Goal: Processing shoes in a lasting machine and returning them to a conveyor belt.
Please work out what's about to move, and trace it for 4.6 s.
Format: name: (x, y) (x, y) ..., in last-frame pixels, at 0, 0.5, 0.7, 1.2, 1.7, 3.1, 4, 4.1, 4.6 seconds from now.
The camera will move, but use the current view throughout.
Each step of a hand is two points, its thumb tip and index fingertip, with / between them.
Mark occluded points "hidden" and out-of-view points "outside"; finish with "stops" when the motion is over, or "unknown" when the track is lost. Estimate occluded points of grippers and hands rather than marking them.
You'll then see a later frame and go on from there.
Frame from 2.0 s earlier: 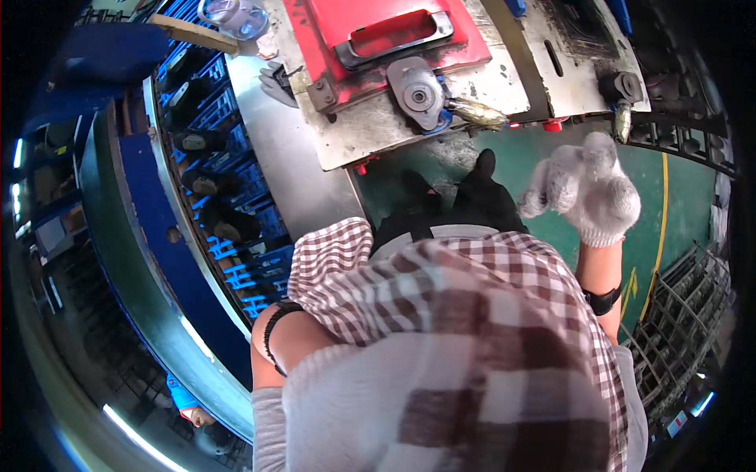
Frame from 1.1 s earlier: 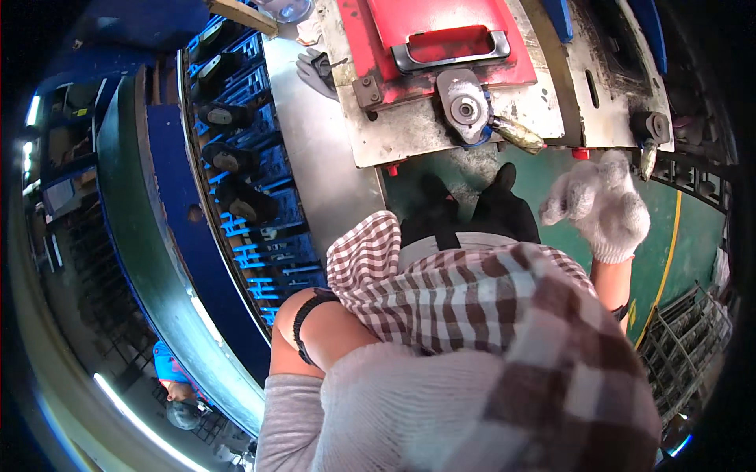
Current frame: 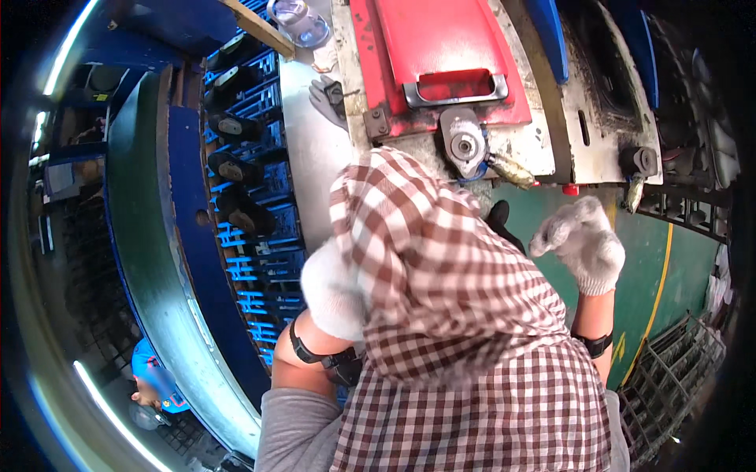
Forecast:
metal latch lever with blue base: (484, 156) (484, 156) (484, 156) (481, 158) (477, 152) (480, 151) (338, 174) (323, 178) (323, 178)
black shoe on green last: hidden hidden hidden hidden hidden (272, 318) (436, 94) (499, 86) (528, 5)
left hand: (387, 256)/(385, 225) (423, 238)/(426, 226) (356, 245)/(353, 237) (334, 248)/(329, 244) (390, 145)/(389, 119) (262, 319)/(264, 315) (440, 203)/(404, 136) (464, 169)/(418, 91) unknown
right hand: (611, 244)/(573, 210) (519, 264)/(509, 260) (570, 254)/(571, 251) (502, 176)/(513, 161) (481, 165)/(488, 150) (501, 172)/(507, 161) (472, 188)/(476, 109) (527, 140)/(532, 87) (526, 52)/(534, 21)

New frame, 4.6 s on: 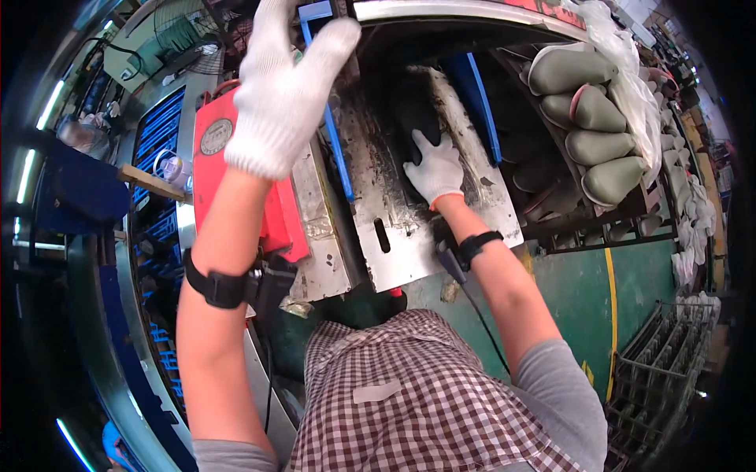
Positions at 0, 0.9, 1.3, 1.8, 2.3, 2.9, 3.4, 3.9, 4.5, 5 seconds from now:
red press lid with dull round badge: (224, 165) (224, 165) (224, 165) (224, 165) (218, 187) stops
red press lid with white round badge: (461, 14) (425, 111) (410, 129) (417, 127) stops
metal latch lever with taped handle: (451, 277) (451, 277) (448, 263) (470, 250) stops
left hand: (350, 26)/outside (434, 174)/(452, 140) (416, 225)/(435, 210) (370, 250)/(382, 222) (268, 260)/(251, 260) (272, 263)/(257, 257) (268, 264)/(258, 256) unknown
right hand: (416, 163)/(422, 131) (481, 261)/(476, 261) (474, 272)/(445, 279) (488, 259)/(484, 252) (286, 308)/(291, 290) (283, 310)/(289, 290) stops

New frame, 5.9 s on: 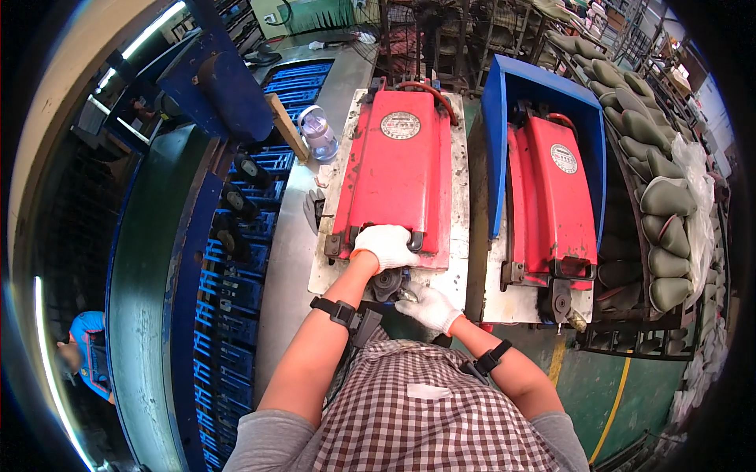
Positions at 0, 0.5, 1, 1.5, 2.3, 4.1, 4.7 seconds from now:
red press lid with dull round badge: (395, 172) (394, 173) (393, 173) (392, 170) (375, 95) (375, 95) hidden
metal latch lever with blue base: (397, 288) (395, 287) (393, 288) (377, 293) stops
right hand: (398, 304)/(401, 287) (398, 304)/(401, 286) (390, 308)/(394, 304) (362, 312)/(376, 320) (392, 203)/(410, 174) (381, 264)/(385, 260) (391, 263)/(393, 259)

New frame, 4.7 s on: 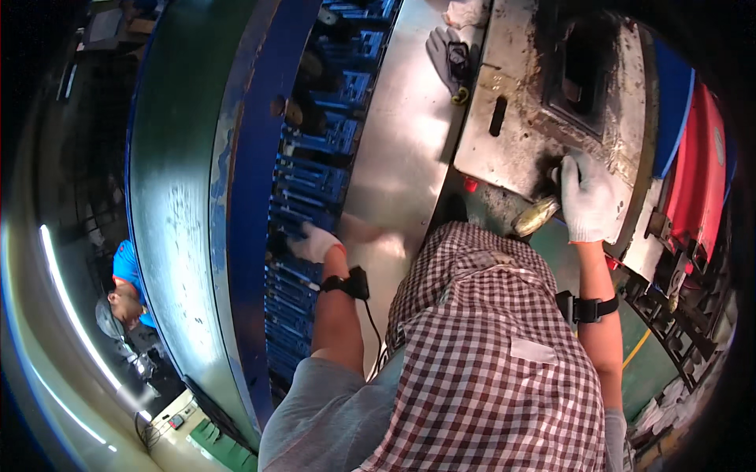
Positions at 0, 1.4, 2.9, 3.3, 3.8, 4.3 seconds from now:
red press lid with dull round badge: hidden hidden (618, 58) (608, 64) (616, 63) (643, 89)
metal latch lever with blue base: (548, 203) (548, 203) (548, 203) (552, 204) (599, 214) (599, 214)
metal latch lever with taped handle: (677, 287) (677, 287) (677, 287) (677, 287) (677, 287) (662, 276)
black shoe: (281, 244) (572, 71) hidden hidden hidden hidden
left hand: (305, 219)/(295, 232) (508, 122)/(468, 53) (623, 168)/(610, 150) (600, 167)/(590, 151) (602, 156)/(597, 140) (664, 238)/(675, 222)
right hand: (571, 161)/(572, 155) (574, 101)/(585, 70) (544, 239)/(535, 223) (546, 199)/(511, 186) (649, 257)/(649, 250) (645, 276)/(653, 278)

